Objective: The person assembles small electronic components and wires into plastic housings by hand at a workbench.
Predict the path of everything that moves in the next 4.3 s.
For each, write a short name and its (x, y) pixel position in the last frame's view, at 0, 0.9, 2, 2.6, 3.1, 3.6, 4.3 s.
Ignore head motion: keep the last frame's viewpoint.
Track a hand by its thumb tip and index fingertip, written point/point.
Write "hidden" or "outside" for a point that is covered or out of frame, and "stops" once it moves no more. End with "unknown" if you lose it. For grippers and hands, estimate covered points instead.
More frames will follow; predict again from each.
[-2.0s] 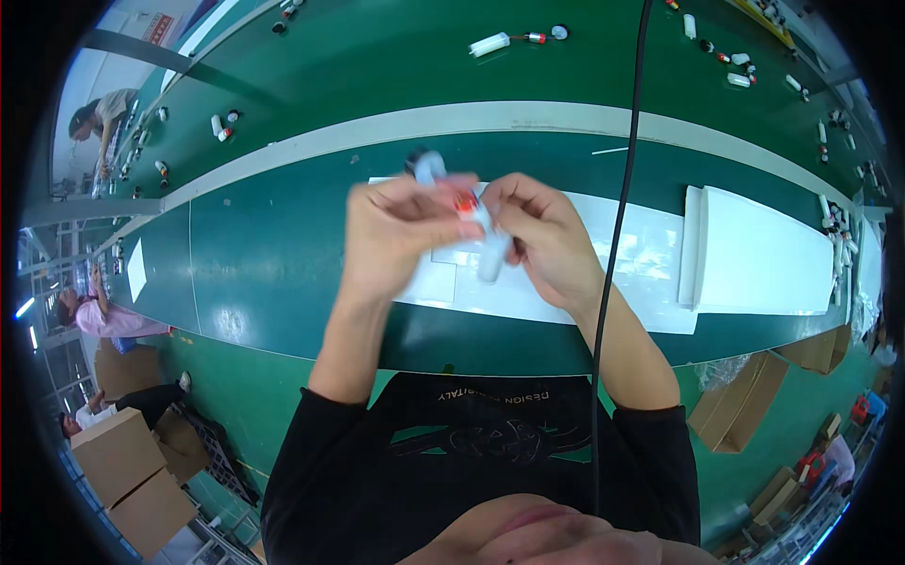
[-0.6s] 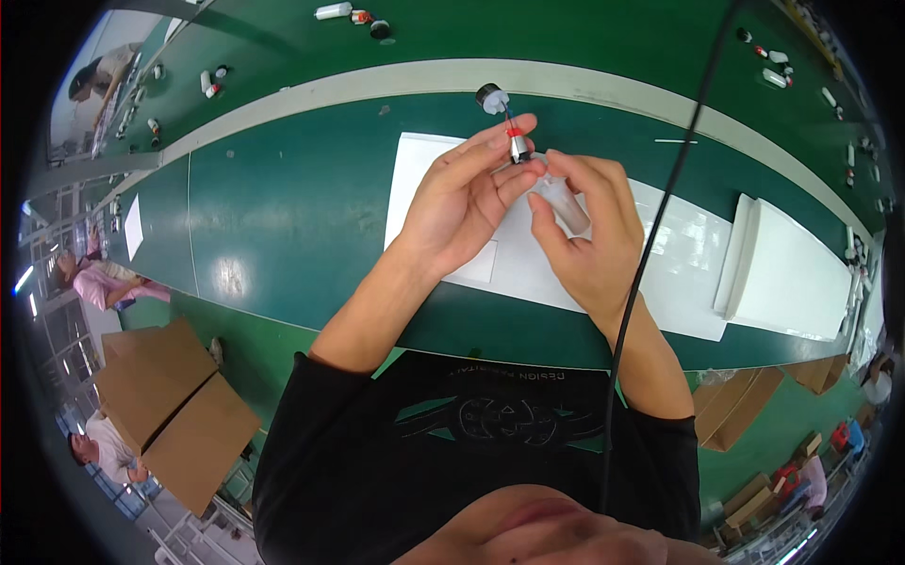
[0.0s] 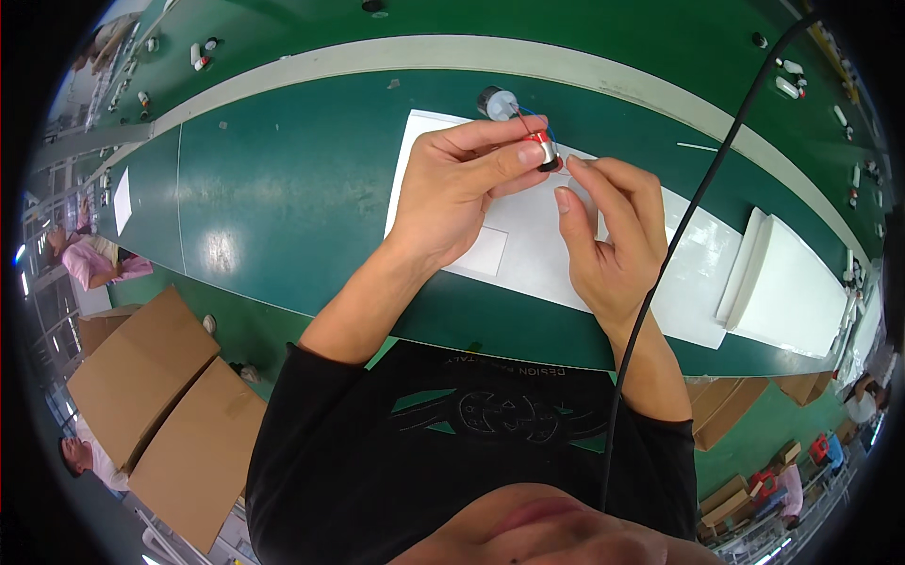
wired battery assembly with white tube and black cap: (543, 150) (482, 80) (514, 114) (538, 147) (465, 164) (389, 1) (389, 1)
wired battery assembly with white tube and black cap: hidden hidden hidden hidden (753, 46) (710, 33) (540, 124)
small white adhesive strip: hidden hidden (506, 217) (525, 169) (478, 175) hidden hidden
left hand: (526, 148)/(535, 122) (449, 85)/(453, 71) (461, 126)/(470, 112) (505, 184)/(505, 147) (476, 192)/(460, 163) (466, 82)/(458, 64) (524, 127)/(541, 106)
right hand: (562, 196)/(574, 161) (512, 230)/(509, 223) (527, 229)/(534, 217) (523, 182)/(536, 171) (516, 134)/(510, 134) (695, 32)/(714, 33) (561, 192)/(575, 161)

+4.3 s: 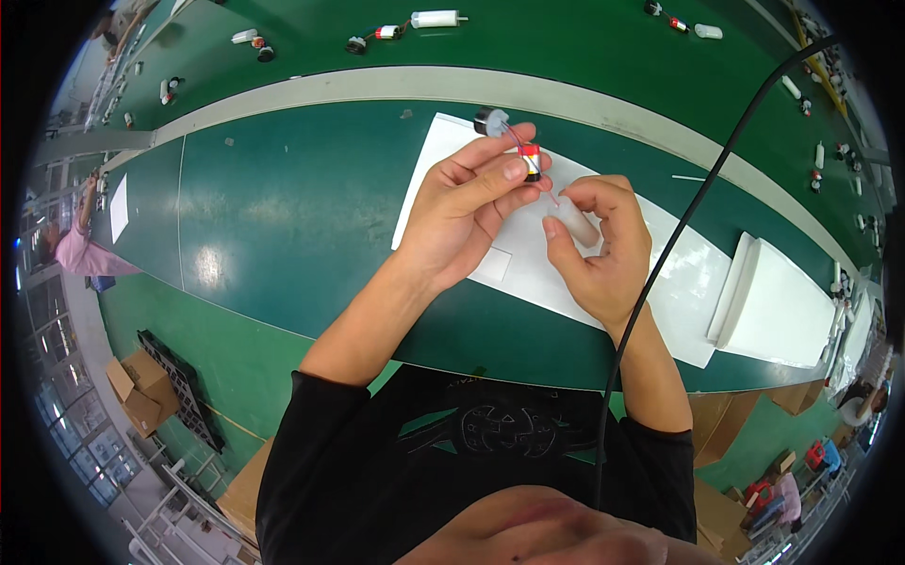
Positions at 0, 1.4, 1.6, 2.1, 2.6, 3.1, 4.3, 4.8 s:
wired battery assembly with white tube and black cap: (529, 161) (494, 155) (488, 145) (520, 156) (531, 131) (564, 171) (560, 192) (413, 47)
wired battery assembly with white tube and black cap: hidden hidden hidden hidden hidden hidden (782, 144) (764, 100)
small white adhesive strip: hidden hidden hidden hidden (551, 240) (588, 212) (558, 195) hidden
left hand: (515, 160)/(531, 139) (501, 129)/(510, 127) (505, 123)/(512, 119) (532, 135)/(534, 127) (518, 119)/(524, 114) (543, 162)/(549, 157) (541, 180)/(543, 159) (547, 140)/(554, 118)
right hand: (550, 223)/(563, 193) (514, 250)/(519, 235) (521, 239)/(530, 229) (533, 231)/(541, 223) (548, 241)/(555, 233) (589, 228)/(599, 210) (582, 186)/(569, 165) (751, 100)/(763, 99)

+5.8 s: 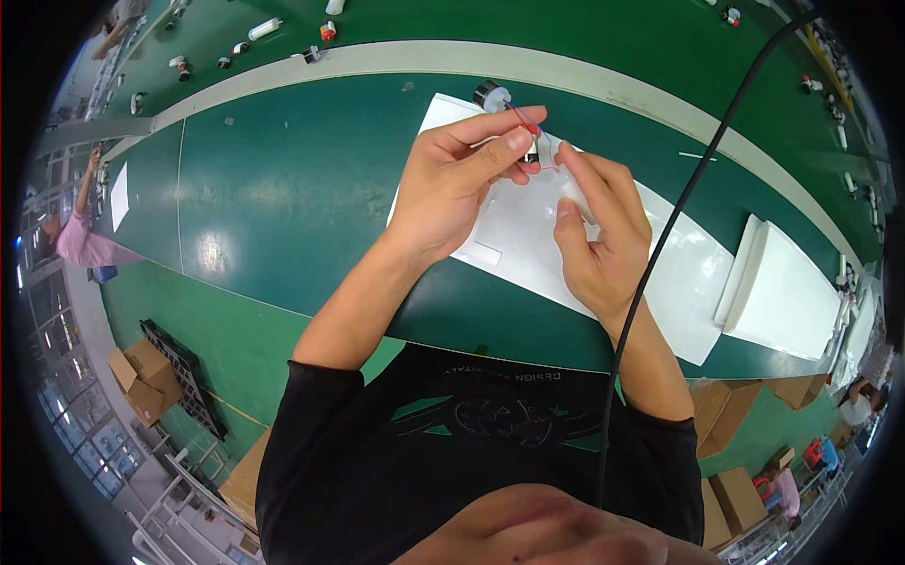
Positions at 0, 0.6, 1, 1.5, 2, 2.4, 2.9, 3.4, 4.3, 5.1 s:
wired battery assembly with white tube and black cap: (529, 144) (525, 144) (468, 113) (481, 123) (484, 118) (512, 144) (526, 157) (548, 176) outside outside
glossy backing sheet with white adhesive strips: (552, 233) (552, 233) (552, 233) (552, 233) (552, 233) (552, 233) (552, 233) (552, 233) (571, 220) (634, 261)
small white adhesive strip: hidden hidden hidden hidden (510, 295) (543, 180) (558, 167) (552, 192) hidden hidden
left hand: (518, 134)/(535, 114) (519, 150)/(525, 121) (462, 95)/(474, 85) (485, 104)/(492, 91) (481, 102)/(489, 88) (512, 131)/(521, 118) (525, 170)/(534, 135) (530, 191)/(550, 147) (437, 180)/(441, 128) (546, 136)/(565, 77)
right hand: (569, 205)/(564, 150) (554, 224)/(543, 162) (529, 230)/(533, 215) (483, 252)/(496, 253) (501, 282)/(499, 279) (552, 201)/(564, 185) (555, 182)/(565, 164) (563, 188)/(564, 168) (548, 173)/(538, 156) (672, 29)/(645, 40)

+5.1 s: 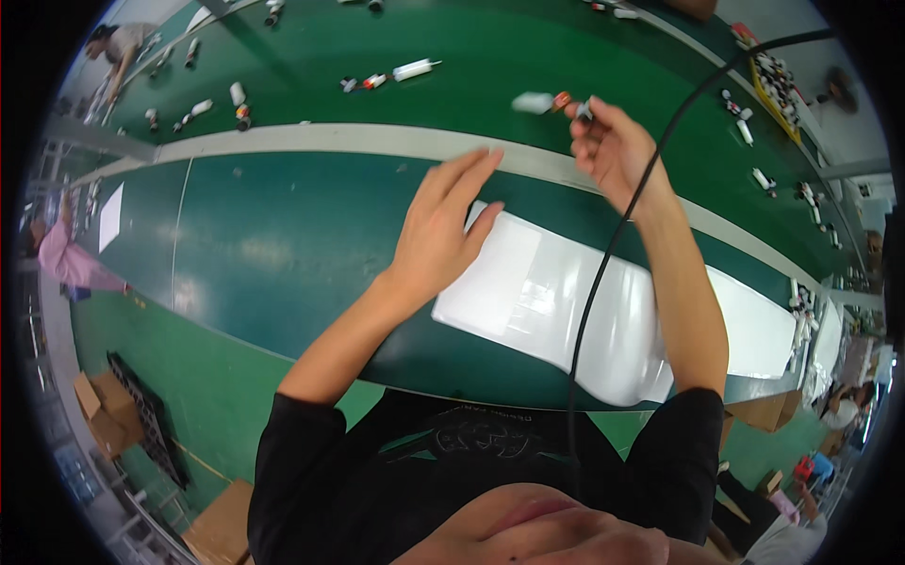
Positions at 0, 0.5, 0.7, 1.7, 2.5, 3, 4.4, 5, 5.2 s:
wired battery assembly with white tube and black cap: (563, 103) (510, 213) (491, 180) (541, 229) (538, 231) (536, 236) (428, 325) (438, 319) (468, 315)
glossy backing sheet with white adhesive strips: (563, 299) (563, 299) (537, 351) (543, 287) (543, 287) (543, 287) (544, 252) (535, 255) (543, 293)
left hand: (488, 203)/(502, 154) (520, 223)/(522, 176) (502, 194)/(500, 141) (530, 228)/(536, 215) (532, 227)/(533, 213) (535, 230)/(534, 218) (436, 316)/(435, 305) (444, 313)/(446, 301) (468, 307)/(474, 290)
right hand: (597, 103)/(575, 115) (543, 201)/(530, 208) (519, 290)/(532, 260) (548, 264)/(562, 233) (540, 272)/(545, 249) (548, 271)/(547, 251) (489, 314)/(490, 310) (507, 290)/(508, 281) (508, 304)/(510, 297)

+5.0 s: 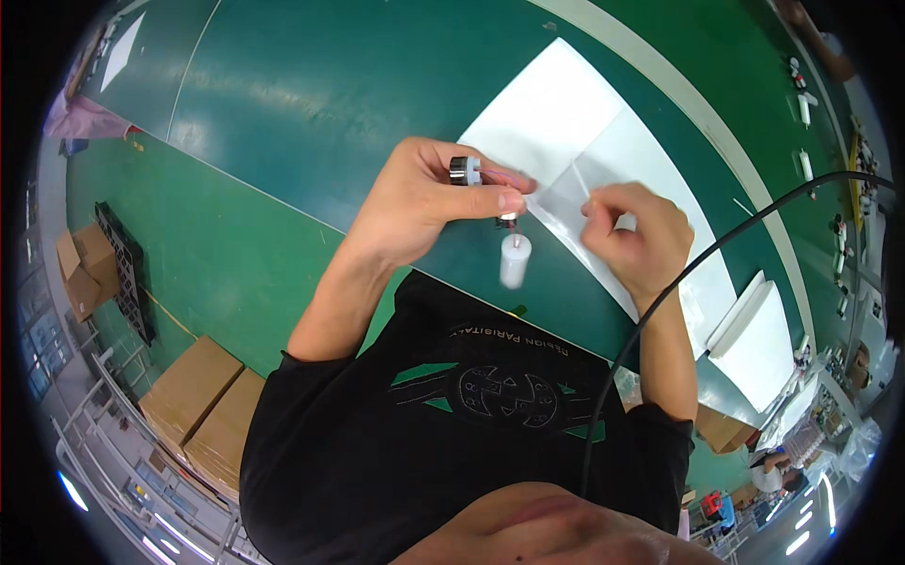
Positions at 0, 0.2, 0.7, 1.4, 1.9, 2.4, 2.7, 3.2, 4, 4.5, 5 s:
wired battery assembly with white tube and black cap: (506, 209) (550, 217) (605, 229) (629, 178) (631, 187) (613, 203) (601, 191) outside stops
wired battery assembly with white tube and black cap: hidden hidden hidden hidden hidden hidden hidden (771, 117) (655, 134) (661, 154) (640, 160)
glossy backing sheet with white adhesive strips: (608, 177) (600, 217) stops
small white adhesive strip: (581, 184) (586, 194) (648, 194) (658, 224) (666, 218) (649, 232) (674, 240) hidden hidden hidden hidden
left hand: (514, 204)/(518, 190) (557, 208)/(565, 189) (630, 225)/(642, 202) (653, 181)/(660, 161) (651, 195)/(661, 178) (631, 235)/(638, 183) (658, 222)/(684, 183) outside (648, 126)/(657, 113) (653, 148)/(664, 136) (646, 146)/(646, 140)
right hand: (588, 203)/(598, 194) (590, 221)/(604, 215) (659, 212)/(661, 183) (649, 232)/(700, 200) (654, 221)/(703, 193) (667, 239)/(671, 203) (702, 236)/(707, 211) (742, 60)/(760, 81) (651, 190)/(672, 166) (643, 192)/(672, 171) (632, 205)/(644, 177)

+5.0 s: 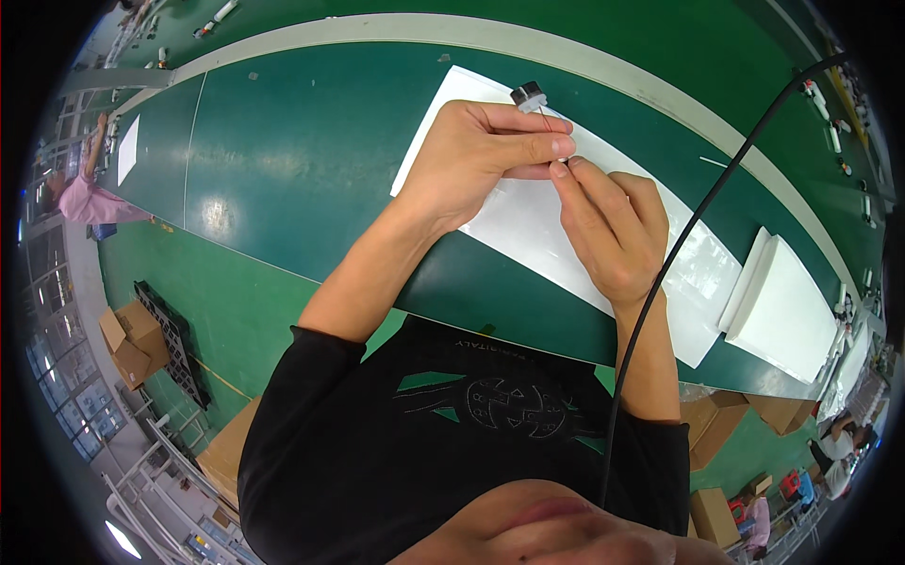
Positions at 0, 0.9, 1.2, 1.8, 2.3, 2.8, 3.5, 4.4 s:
wired battery assembly with white tube and black cap: (560, 153) (430, 94) (443, 98) (452, 94) (467, 106) (471, 105) (568, 121) (614, 154)
small white adhesive strip: hidden hidden hidden hidden hidden (527, 162) (621, 187) (622, 172)
left hand: (557, 137)/(563, 129) (417, 74)/(430, 67) (432, 82)/(447, 75) (440, 75)/(457, 71) (455, 86)/(469, 83) (460, 90)/(469, 80) (574, 114)/(547, 54) (617, 155)/(608, 88)
right hand: (573, 202)/(566, 170) (485, 228)/(493, 225) (485, 216)/(492, 210) (500, 209)/(510, 202) (505, 207)/(514, 203) (536, 183)/(543, 176) (610, 198)/(619, 175) (610, 180)/(626, 169)

